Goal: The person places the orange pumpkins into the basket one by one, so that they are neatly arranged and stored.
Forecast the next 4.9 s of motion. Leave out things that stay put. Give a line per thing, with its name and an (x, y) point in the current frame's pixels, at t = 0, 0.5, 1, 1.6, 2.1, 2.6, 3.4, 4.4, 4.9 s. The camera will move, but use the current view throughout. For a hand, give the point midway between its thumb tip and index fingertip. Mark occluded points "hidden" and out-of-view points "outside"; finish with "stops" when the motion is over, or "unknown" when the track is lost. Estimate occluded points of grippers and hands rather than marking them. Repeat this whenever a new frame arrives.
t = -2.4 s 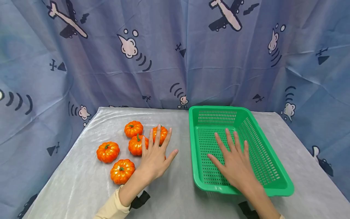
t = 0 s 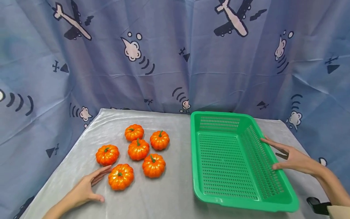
small orange pumpkin: (121, 176) (121, 176) (121, 176) (123, 170) (128, 166) (136, 156) (160, 147) (191, 133) (207, 128)
left hand: (114, 183) (121, 180) (127, 176) (133, 170) (138, 166) (147, 157) (171, 145) (201, 133) (217, 128)

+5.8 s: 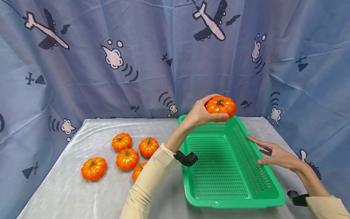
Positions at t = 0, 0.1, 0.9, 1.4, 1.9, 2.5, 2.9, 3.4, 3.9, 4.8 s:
small orange pumpkin: (221, 108) (225, 108) (225, 110) (225, 119) (224, 127) (224, 137) stops
left hand: (230, 106) (234, 105) (234, 109) (234, 119) (233, 126) (234, 135) (233, 137) (232, 135) (232, 134) (238, 115)

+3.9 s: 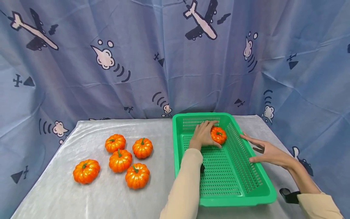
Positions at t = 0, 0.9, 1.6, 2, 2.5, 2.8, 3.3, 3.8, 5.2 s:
small orange pumpkin: (137, 176) (137, 176) (137, 176) (137, 176) (137, 176) (137, 176) (137, 176) (137, 176) (143, 152)
left hand: (226, 133) (229, 113) (160, 122) (125, 144) (104, 164) (110, 173) (119, 174) (129, 176) (149, 151)

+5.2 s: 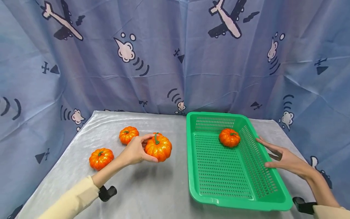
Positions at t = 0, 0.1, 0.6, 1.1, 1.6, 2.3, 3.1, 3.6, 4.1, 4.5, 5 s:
small orange pumpkin: (158, 148) (160, 146) (169, 138) (183, 139) (200, 134) (234, 115) (246, 125) (241, 138) (242, 152) (242, 159) (239, 160)
left hand: (164, 147) (167, 145) (178, 138) (192, 138) (209, 134) (242, 114) (254, 125) (249, 138) (250, 151) (250, 158) (246, 160)

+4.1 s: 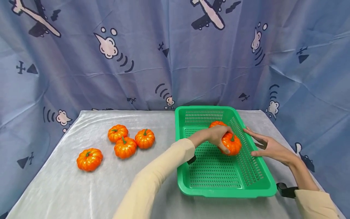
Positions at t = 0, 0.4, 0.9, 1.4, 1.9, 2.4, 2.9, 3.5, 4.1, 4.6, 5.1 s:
small orange pumpkin: (230, 144) (231, 151) (228, 152) (225, 150) stops
small orange pumpkin: (90, 159) (90, 159) (90, 159) (90, 159) (90, 159) (90, 159) (90, 159) (90, 159) (92, 157) (87, 149) (110, 141)
left hand: (237, 142) (237, 149) (234, 151) (232, 150) (242, 125) (171, 119) (113, 139) (102, 150) (106, 156) (101, 148) (125, 138)

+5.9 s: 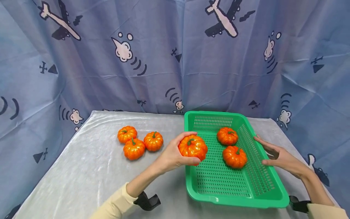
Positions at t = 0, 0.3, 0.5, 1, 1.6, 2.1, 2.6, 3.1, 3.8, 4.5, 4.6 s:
small orange pumpkin: (192, 149) (213, 159) (219, 160) (227, 170) (225, 179) (230, 183) (234, 185) (241, 184) stops
left hand: (205, 146) (225, 156) (231, 160) (238, 171) (236, 180) (233, 179) (235, 181) (239, 178) (238, 167) (152, 150) (142, 150)

